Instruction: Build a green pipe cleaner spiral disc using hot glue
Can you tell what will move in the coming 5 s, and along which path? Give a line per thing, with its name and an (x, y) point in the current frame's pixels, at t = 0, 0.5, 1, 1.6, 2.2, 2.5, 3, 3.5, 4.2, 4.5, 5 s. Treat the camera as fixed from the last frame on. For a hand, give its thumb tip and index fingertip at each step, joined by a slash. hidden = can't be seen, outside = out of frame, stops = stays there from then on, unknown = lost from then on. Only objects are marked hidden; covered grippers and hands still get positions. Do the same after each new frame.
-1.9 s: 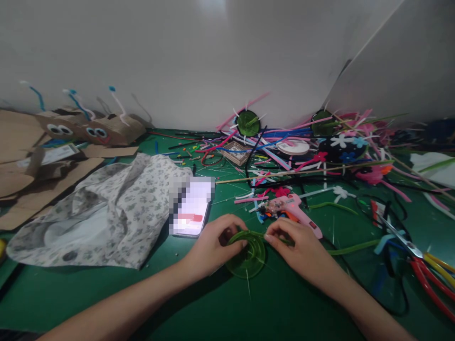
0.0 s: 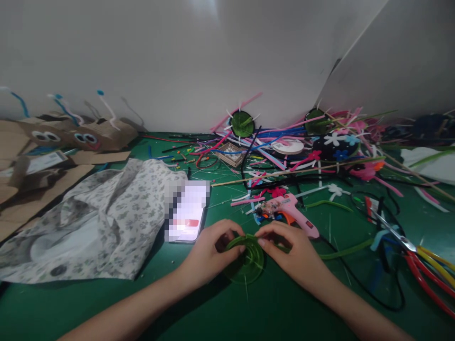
green pipe cleaner spiral disc: (245, 259) (244, 259) (244, 259) (245, 262) stops
left hand: (242, 248)/(242, 241) (241, 249)/(243, 240) (242, 248)/(240, 237) (241, 250)/(242, 236) (242, 256)/(246, 238) (242, 255)/(245, 239) (242, 254)/(245, 239) (242, 255)/(244, 241) (241, 253)/(245, 241) (241, 252)/(245, 237) (240, 251)/(246, 231)
right hand: (262, 240)/(255, 239) (260, 240)/(253, 241) (262, 243)/(254, 242) (256, 219)/(247, 226) (254, 235)/(245, 220) (257, 244)/(249, 227) (256, 247)/(250, 230) (257, 249)/(249, 230) (259, 256)/(248, 227) (258, 253)/(249, 223) (255, 239)/(258, 216)

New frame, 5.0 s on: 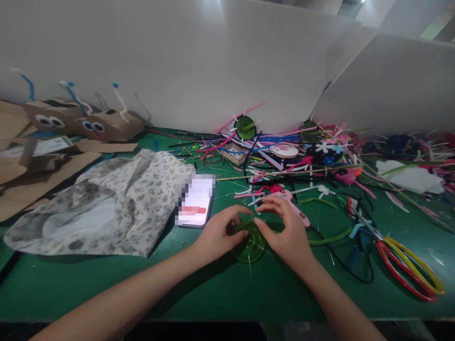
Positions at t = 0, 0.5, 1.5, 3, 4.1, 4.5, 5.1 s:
left hand: (245, 233)/(250, 217) (246, 233)/(249, 219) (246, 232)/(252, 216) (247, 235)/(259, 220) (251, 242)/(264, 214) (252, 243)/(263, 217) (248, 229)/(254, 207)
right hand: (260, 220)/(263, 201) (251, 217)/(251, 196) (255, 215)/(255, 200) (264, 217)/(267, 202) (273, 211)/(284, 219) (273, 216)/(278, 222) (272, 208)/(279, 217)

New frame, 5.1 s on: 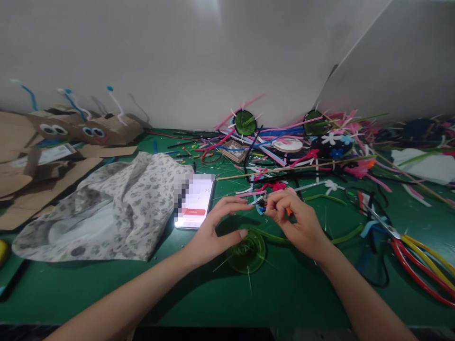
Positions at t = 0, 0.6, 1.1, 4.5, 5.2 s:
green pipe cleaner spiral disc: (247, 251) (247, 250) (247, 250) (249, 241) (249, 252)
left hand: (246, 232)/(252, 209) (244, 233)/(247, 214) (245, 231)/(246, 215) (244, 242)/(252, 222) (245, 222)/(243, 198)
right hand: (271, 210)/(279, 220) (270, 204)/(269, 203) (272, 200)/(271, 186) (313, 169)/(308, 168) (278, 188)/(273, 188)

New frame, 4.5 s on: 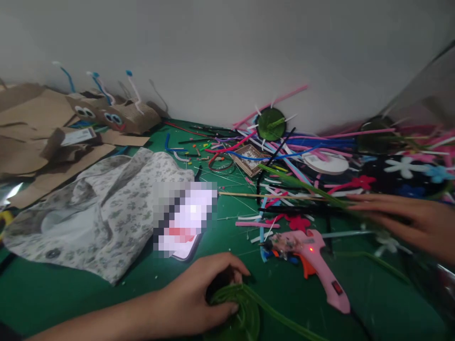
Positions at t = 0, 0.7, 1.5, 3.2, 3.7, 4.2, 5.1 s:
green pipe cleaner spiral disc: (236, 314) outside outside outside outside outside (216, 305)
long green pipe cleaner: (314, 189) (324, 199) stops
left hand: (230, 311)/(248, 280) (231, 302)/(238, 254) (231, 329)/(241, 295) outside outside outside (211, 262)/(205, 254)
right hand: (366, 218)/(354, 211) (299, 275)/(290, 261) (268, 272)/(269, 256) unknown

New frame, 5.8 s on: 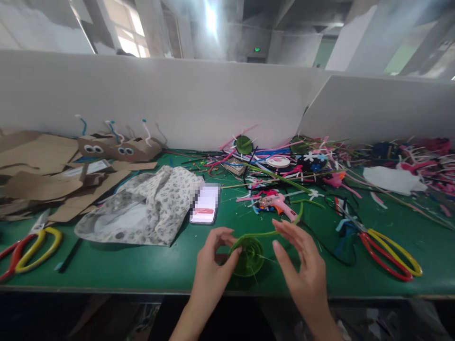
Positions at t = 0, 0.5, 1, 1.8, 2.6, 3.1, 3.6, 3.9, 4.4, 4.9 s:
green pipe cleaner spiral disc: (247, 256) (251, 262) (249, 262) (245, 261) (243, 262) (243, 266) (245, 269) (245, 254) (245, 250) (246, 248)
left hand: (239, 246)/(233, 234) (240, 295)/(252, 289) (243, 294)/(252, 287) (249, 295)/(252, 299) (230, 257)/(224, 256) (235, 256)/(228, 238) (236, 259)/(230, 236) (236, 247)/(243, 234) (238, 241)/(242, 231) (237, 240)/(241, 223)
right hand: (278, 245)/(282, 225) (281, 296)/(270, 288) (280, 299)/(268, 291) (267, 278)/(264, 273) (270, 265)/(269, 248) (254, 252)/(250, 252) (256, 253)/(249, 252) (258, 241)/(250, 239) (257, 236)/(250, 236) (262, 233)/(250, 230)

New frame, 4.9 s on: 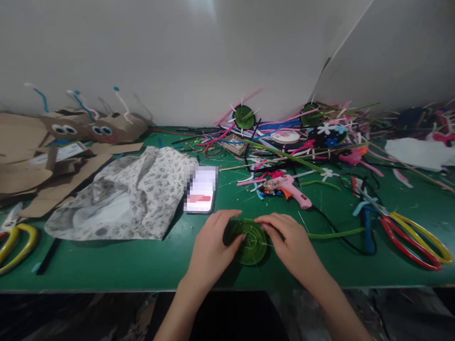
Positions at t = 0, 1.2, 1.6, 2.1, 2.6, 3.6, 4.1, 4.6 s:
green pipe cleaner spiral disc: (249, 242) (250, 246) (251, 251) (252, 257) (253, 255) (253, 256) (251, 257) (250, 259)
left hand: (238, 233)/(242, 214) (239, 235)/(246, 209) (240, 240)/(245, 209) (248, 243)/(250, 219) (249, 236)/(250, 218) (245, 235)/(244, 221) (244, 237)/(243, 224) (244, 237)/(242, 225)
right hand: (268, 225)/(254, 221) (271, 227)/(253, 227) (270, 230)/(252, 230) (268, 229)/(256, 234) (267, 231)/(260, 230) (323, 224)/(315, 230) (319, 224)/(318, 232) (304, 237)/(305, 226)

